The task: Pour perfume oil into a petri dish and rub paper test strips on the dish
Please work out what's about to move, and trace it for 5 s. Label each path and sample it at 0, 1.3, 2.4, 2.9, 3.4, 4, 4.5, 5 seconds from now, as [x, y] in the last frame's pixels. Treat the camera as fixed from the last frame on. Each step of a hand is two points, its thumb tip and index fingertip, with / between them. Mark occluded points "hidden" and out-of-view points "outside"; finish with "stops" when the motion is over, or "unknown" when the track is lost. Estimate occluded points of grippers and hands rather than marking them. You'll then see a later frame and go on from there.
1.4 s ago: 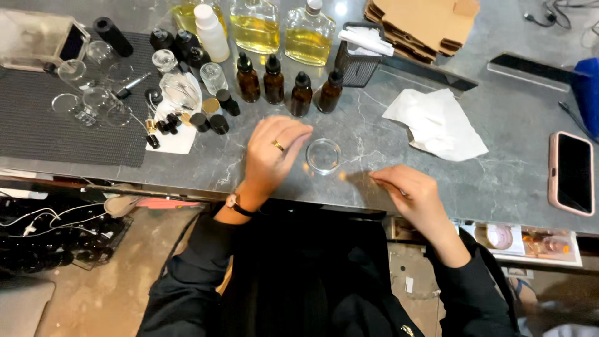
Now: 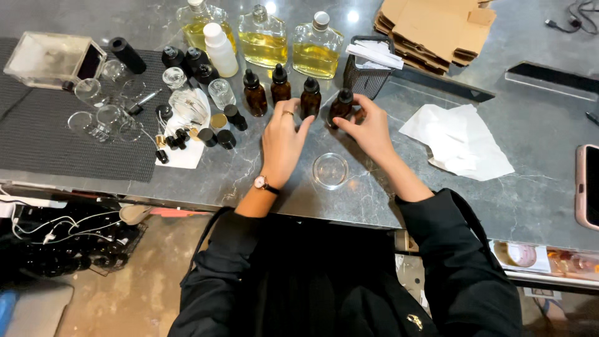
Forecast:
amber glass bottle: [341, 111] [329, 161] [291, 176] [285, 178] [296, 161] [326, 127] [339, 108] [337, 105]
black-capped glass dropper: [345, 95] [357, 160] [385, 159] [380, 157] [393, 136] [337, 112] [345, 92] [343, 85]
left hand: [313, 120]/[298, 102] [325, 161]/[326, 146] [299, 183]/[285, 165] [296, 184]/[280, 165] [304, 171]/[291, 152] [334, 141]/[326, 115] [345, 122]/[337, 97] [337, 123]/[320, 94]
right hand: [335, 119]/[346, 94] [374, 150]/[373, 148] [402, 152]/[399, 149] [394, 151]/[391, 148] [410, 131]/[406, 127] [366, 87]/[365, 73] [392, 54]/[391, 49] [396, 59]/[393, 49]

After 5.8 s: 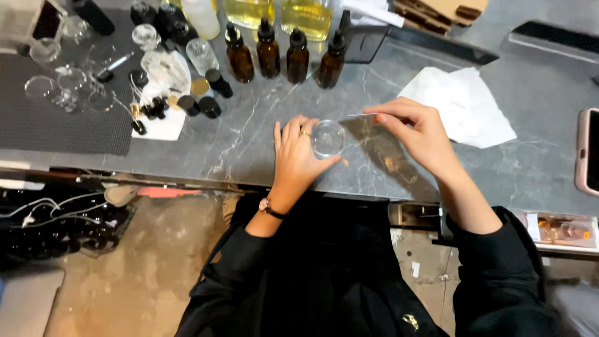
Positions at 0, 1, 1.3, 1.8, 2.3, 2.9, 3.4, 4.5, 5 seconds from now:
clear petri dish: [328, 139] [329, 149] [329, 151] [331, 152] [327, 156] [333, 161] [334, 162] [351, 191] [345, 195]
white paper test strip: [363, 115] [348, 144] [353, 147] [342, 154] [346, 162] [351, 159] [349, 166] [364, 183] [345, 206]
left hand: [338, 163]/[315, 123] [341, 177]/[323, 127] [340, 177]/[324, 126] [344, 178]/[328, 128] [340, 180]/[323, 129] [347, 187]/[329, 134] [349, 190]/[329, 137] [362, 213]/[351, 162] [353, 226]/[347, 165]
right hand: [377, 117]/[367, 112] [364, 155]/[350, 148] [363, 162]/[352, 153] [357, 162]/[345, 155] [357, 172]/[344, 166] [372, 165]/[358, 159] [369, 174]/[357, 163] [377, 204]/[367, 181] [369, 222]/[354, 202]

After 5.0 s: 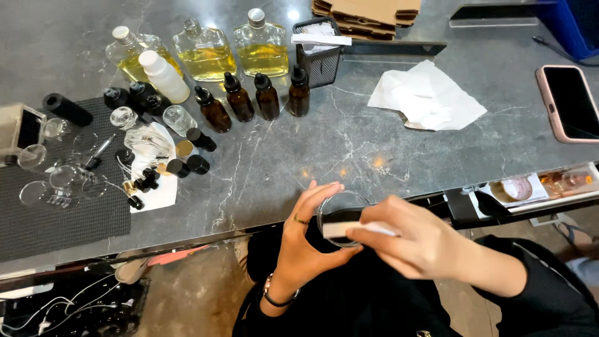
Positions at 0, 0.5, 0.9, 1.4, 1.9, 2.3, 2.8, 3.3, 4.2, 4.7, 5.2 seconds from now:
clear petri dish: [344, 218] [346, 215] [355, 216] [349, 208] [305, 175] [302, 175] [304, 176] [301, 177] [317, 176] hidden hidden
white paper test strip: [348, 229] [364, 229] [373, 229] [373, 205] [391, 42] [368, 26] [359, 39] [353, 56] [363, 64] stops
white paper tissue: [426, 97] [426, 97] [426, 97] [426, 97] [426, 97] [426, 97] [426, 97] [426, 97] [345, 159] [316, 174] [320, 172]
left hand: [362, 246]/[339, 190] [366, 241]/[336, 186] [375, 241]/[349, 188] [369, 230]/[343, 183] [329, 191]/[292, 158] [324, 191]/[288, 159] [324, 190]/[289, 158] [323, 192]/[287, 159] [339, 196]/[316, 153] [321, 185]/[311, 167] [327, 188]/[320, 177]
right hand: [375, 238]/[355, 223] [388, 240]/[364, 229] [394, 236]/[370, 229] [397, 208]/[377, 210] [382, 52]/[387, 44] [369, 29]/[369, 23] [358, 41]/[355, 38] [369, 45]/[353, 41] [379, 169]/[361, 159] [337, 202]/[323, 185] [335, 205]/[322, 183]

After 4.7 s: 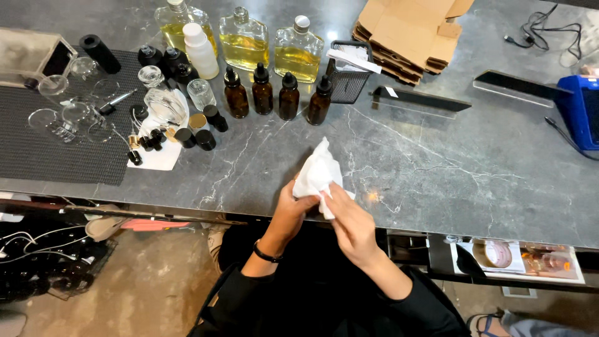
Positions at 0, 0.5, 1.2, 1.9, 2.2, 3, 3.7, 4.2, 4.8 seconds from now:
amber glass bottle: [288, 102] [288, 102] [288, 102] [288, 102] [285, 108] [315, 168] [319, 180] [283, 173] [266, 170]
black-capped glass dropper: [289, 81] [289, 81] [289, 81] [289, 81] [304, 99] [354, 160] [360, 171] [374, 151] [367, 155]
white paper tissue: [320, 176] [326, 175] [357, 175] [434, 176] stops
left hand: [320, 190]/[315, 172] [324, 195]/[320, 184] [317, 190]/[306, 156] [326, 192]/[312, 147] [322, 191]/[308, 150] [311, 177]/[312, 150] [306, 181]/[315, 164] [288, 183]/[278, 160] [279, 172]/[260, 155]
right hand: [332, 209]/[323, 189] [328, 212]/[323, 187] [381, 201]/[363, 193] [298, 105]/[295, 78] [287, 95]/[286, 86] [331, 177]/[349, 140] [370, 170]/[375, 160] [387, 149]/[390, 143] [378, 152]/[383, 146]

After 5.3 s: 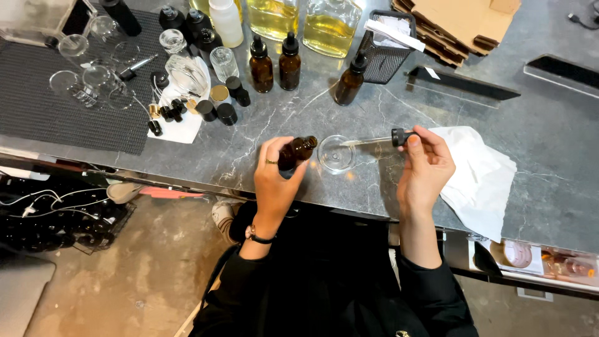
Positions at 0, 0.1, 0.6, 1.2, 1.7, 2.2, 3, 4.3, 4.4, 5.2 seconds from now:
clear petri dish: [336, 154] [336, 154] [336, 154] [336, 154] [336, 154] [336, 154] [336, 154] [339, 163] [339, 165] [342, 188]
amber glass bottle: [295, 153] [300, 153] [316, 132] [317, 83] [316, 84] [317, 84] [316, 89] stops
black-capped glass dropper: [399, 137] [397, 134] [330, 118] [322, 65] stops
white paper test strip: hidden hidden hidden hidden [371, 26] [379, 26] [381, 34] [352, 175] [358, 175] [362, 204]
left hand: [305, 159]/[289, 138] [310, 162]/[296, 139] [326, 147]/[315, 118] [328, 98]/[313, 73] [327, 98]/[312, 71] [326, 98]/[313, 72] [327, 105]/[305, 69] [351, 187]/[333, 145] [351, 187]/[331, 146] [358, 215]/[337, 164]
right hand: [411, 134]/[417, 129] [413, 132]/[417, 126] [358, 119]/[367, 101] [388, 31]/[390, 31] [386, 32]/[387, 33] [392, 32]/[392, 26] [376, 47]/[375, 37] [368, 178]/[353, 175] [372, 181]/[357, 176] [376, 214]/[359, 208]

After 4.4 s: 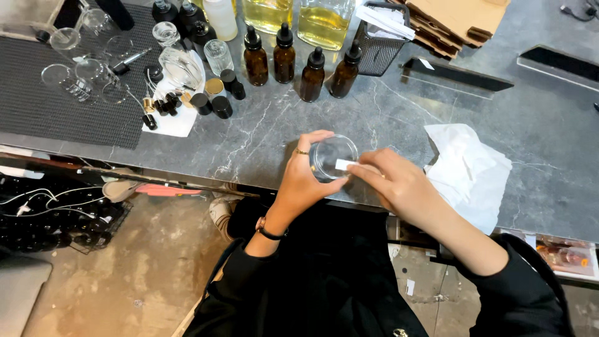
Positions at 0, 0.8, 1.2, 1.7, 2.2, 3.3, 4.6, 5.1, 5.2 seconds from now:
clear petri dish: [335, 157] [338, 178] [341, 185] [344, 184] [339, 191] [346, 205] [336, 184] [334, 171] [331, 163]
white paper test strip: [354, 167] [358, 195] [351, 207] [357, 180] [362, 201] [351, 208] [351, 202] [367, 181] [386, 164]
left hand: [347, 179]/[327, 139] [354, 206]/[332, 155] [358, 214]/[338, 163] [362, 212]/[338, 161] [357, 221]/[332, 164] [362, 244]/[351, 171] [354, 218]/[333, 156] [353, 203]/[327, 148] [352, 191]/[326, 141]
right hand: [367, 172]/[353, 168] [372, 204]/[355, 199] [369, 220]/[349, 210] [381, 187]/[363, 179] [380, 212]/[364, 200] [375, 222]/[352, 211] [368, 215]/[349, 200] [395, 191]/[368, 182] [414, 176]/[393, 160]

